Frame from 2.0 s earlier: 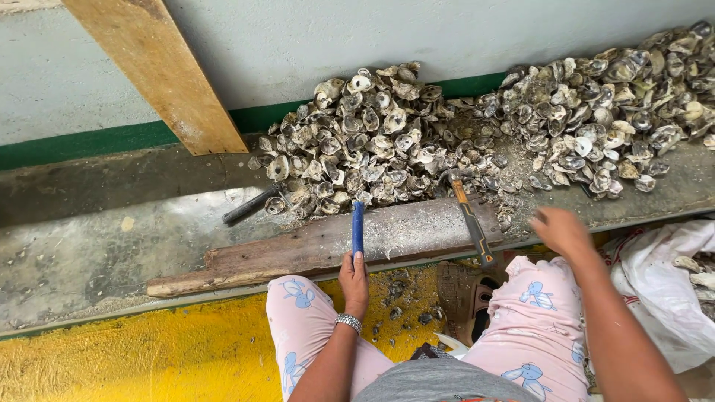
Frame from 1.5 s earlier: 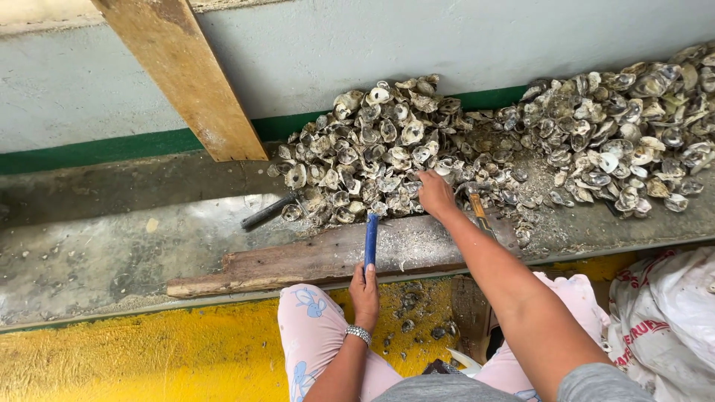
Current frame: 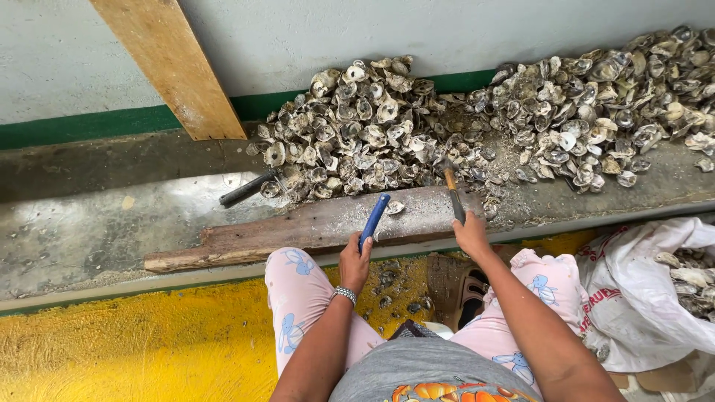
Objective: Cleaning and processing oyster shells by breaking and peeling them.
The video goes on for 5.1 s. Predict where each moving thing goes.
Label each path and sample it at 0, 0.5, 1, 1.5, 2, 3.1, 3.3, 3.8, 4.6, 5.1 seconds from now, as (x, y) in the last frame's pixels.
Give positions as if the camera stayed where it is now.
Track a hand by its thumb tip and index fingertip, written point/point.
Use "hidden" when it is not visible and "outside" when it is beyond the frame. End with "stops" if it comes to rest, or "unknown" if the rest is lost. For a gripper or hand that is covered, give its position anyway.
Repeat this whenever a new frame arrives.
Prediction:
blue-handled punch tool: (374, 220) (376, 222) (377, 223) (381, 222) (375, 219) (371, 219) (369, 217) (401, 210) (395, 216) (411, 222)
orange and black claw hammer: (455, 198) (438, 214) (431, 215) (433, 219) (445, 200) (443, 206) stops
pale oyster shell: (394, 208) (394, 208) (394, 208) (394, 208) (394, 208) (430, 211) (497, 215) (441, 253) (421, 254) hidden
left hand: (369, 237)/(364, 236) (371, 240)/(363, 237) (373, 241)/(364, 235) (374, 241)/(364, 232) (373, 239)/(370, 237) (367, 240)/(363, 233) (367, 239)/(360, 232) (412, 239)/(409, 242) (414, 256)/(406, 244) (411, 252)/(409, 249)
right hand: (454, 222)/(464, 219) (451, 255)/(451, 243) (442, 256)/(444, 238) (446, 250)/(447, 242) (449, 228)/(463, 213) (438, 213)/(435, 213) (510, 218)/(506, 213) (455, 251)/(450, 246) (426, 259)/(418, 256) (562, 262)/(576, 243)

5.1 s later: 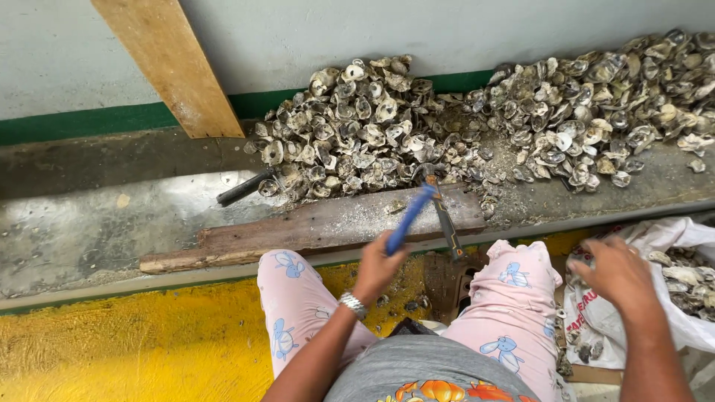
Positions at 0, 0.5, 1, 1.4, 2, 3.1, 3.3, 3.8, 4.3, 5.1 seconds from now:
blue-handled punch tool: (409, 219) (346, 220) (344, 217) (334, 201) (335, 196) (340, 194) stops
broken oyster shell piece: (394, 208) (394, 207) (491, 199) hidden hidden hidden hidden hidden hidden hidden
left hand: (409, 249)/(407, 247) (344, 244)/(335, 237) (347, 242)/(336, 232) (339, 225)/(327, 222) (334, 216)/(327, 214) stops
right hand: (560, 260)/(575, 241) (401, 214)/(388, 204) (494, 204)/(491, 194) (510, 216)/(511, 207) (487, 200)/(492, 194) (484, 199)/(485, 166) (478, 199)/(477, 169) (511, 179)/(511, 167) (509, 178)/(508, 161) (487, 174)/(489, 170)

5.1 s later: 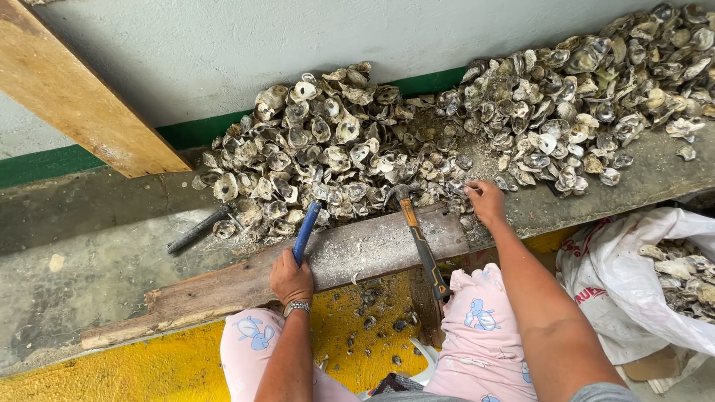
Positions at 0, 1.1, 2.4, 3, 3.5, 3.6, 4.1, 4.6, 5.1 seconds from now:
small gray oyster shell: (475, 191) (379, 227) stops
dark round oyster shell: hidden hidden (395, 235) (400, 251) stops
large gray oyster shell: hidden hidden hidden hidden (446, 143) (448, 150) (453, 159) (366, 260) (369, 257)
right hand: (465, 189)/(467, 185) (441, 189)/(431, 179) (401, 228)/(398, 227) (449, 162)/(446, 155) (450, 164)/(448, 147) (449, 161)/(449, 154) (455, 160)/(458, 154) (371, 253)/(370, 254) (450, 186)/(454, 177)

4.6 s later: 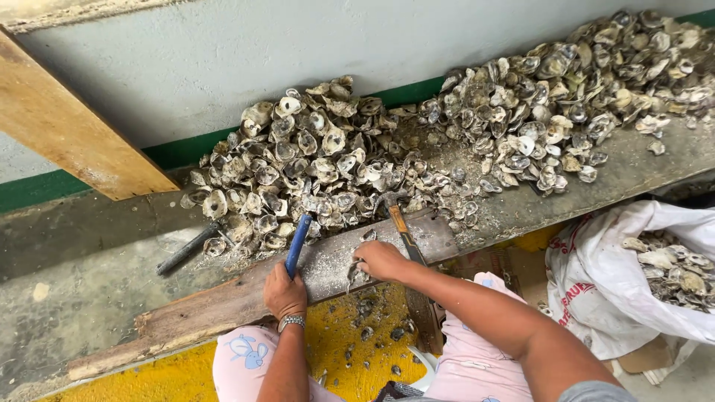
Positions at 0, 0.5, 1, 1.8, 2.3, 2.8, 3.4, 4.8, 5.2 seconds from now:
rough gray oyster shell: hidden (444, 175) (445, 181) (421, 181) (432, 175) (339, 258) (338, 270) stops
right hand: (364, 264)/(363, 264) (439, 193)/(442, 183) (450, 177)/(440, 180) (415, 191)/(416, 180) (437, 180)/(435, 176) (346, 252)/(354, 255) (423, 186)/(425, 169) (450, 182)/(445, 176) (433, 181)/(435, 181)

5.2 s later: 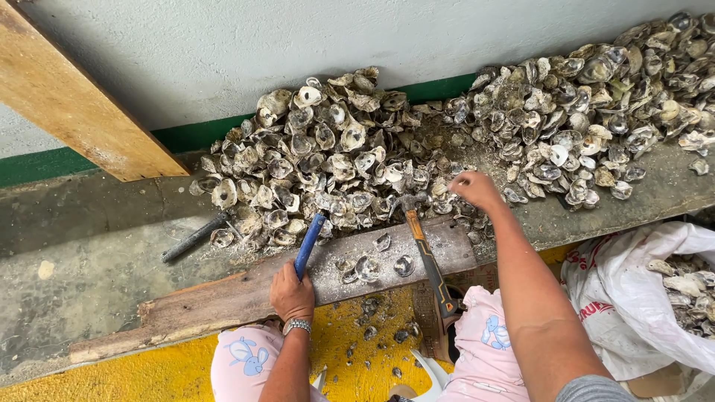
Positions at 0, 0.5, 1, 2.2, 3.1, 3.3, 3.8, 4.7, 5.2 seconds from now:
blue-handled punch tool: (308, 245) (309, 242) (307, 244) (305, 245) (296, 274) (316, 278) (342, 288) stops
orange and black claw hammer: (423, 248) (423, 248) (423, 248) (423, 248) (423, 248) (423, 248) (436, 247) (404, 312) (413, 328)
rough gray oyster shell: (346, 271) (346, 271) (346, 271) (346, 271) (350, 288) (347, 319) stops
white oyster shell: (456, 188) (436, 194) (398, 242) stops
left hand: (303, 268)/(294, 263) (302, 268)/(294, 263) (302, 266)/(294, 262) (300, 267)/(292, 265) (307, 298)/(304, 303) (314, 298)/(310, 307) (336, 308)/(328, 306) (342, 316)/(328, 316) (342, 314)/(328, 316)
right hand: (450, 183)/(451, 183) (436, 196)/(438, 196) (386, 219)/(396, 220) (453, 189)/(450, 187) (363, 263)/(355, 256) (376, 265)/(379, 246) (436, 282)/(441, 280) (420, 352)/(425, 342) (422, 364)/(426, 345)

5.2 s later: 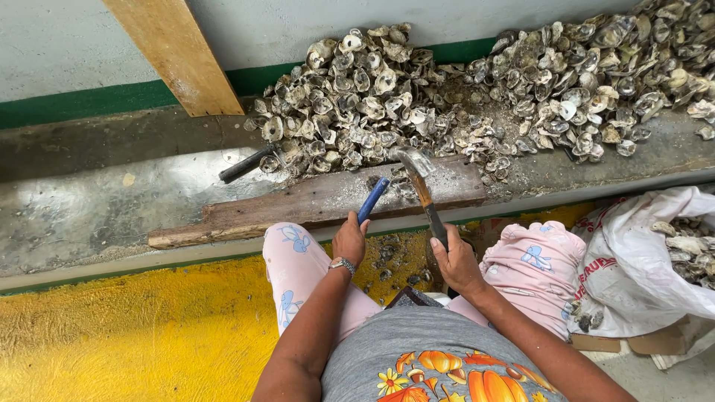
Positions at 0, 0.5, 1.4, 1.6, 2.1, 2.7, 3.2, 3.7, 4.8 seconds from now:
blue-handled punch tool: (371, 201) (372, 206) (370, 201) (380, 211) (359, 193) (358, 189) stops
orange and black claw hammer: (427, 202) (412, 211) (462, 174) (455, 168) stops
large gray oyster shell: (406, 192) (406, 192) (406, 192) (406, 192) (407, 191) (432, 190) hidden hidden hidden
left hand: (368, 220)/(356, 223) (369, 223)/(357, 226) (364, 219)/(355, 226) (371, 228)/(359, 231) (354, 213)/(350, 217) (353, 211)/(349, 215) (348, 207)/(345, 213) (347, 205)/(342, 211) (351, 205)/(347, 216)
right hand: (432, 241)/(436, 233) (427, 238)/(432, 236) (462, 199)/(475, 190) (429, 185)/(437, 175) (412, 188)/(411, 181) (437, 191)/(436, 187) (604, 203)/(596, 199) (404, 209)/(409, 197) (460, 208)/(459, 207)

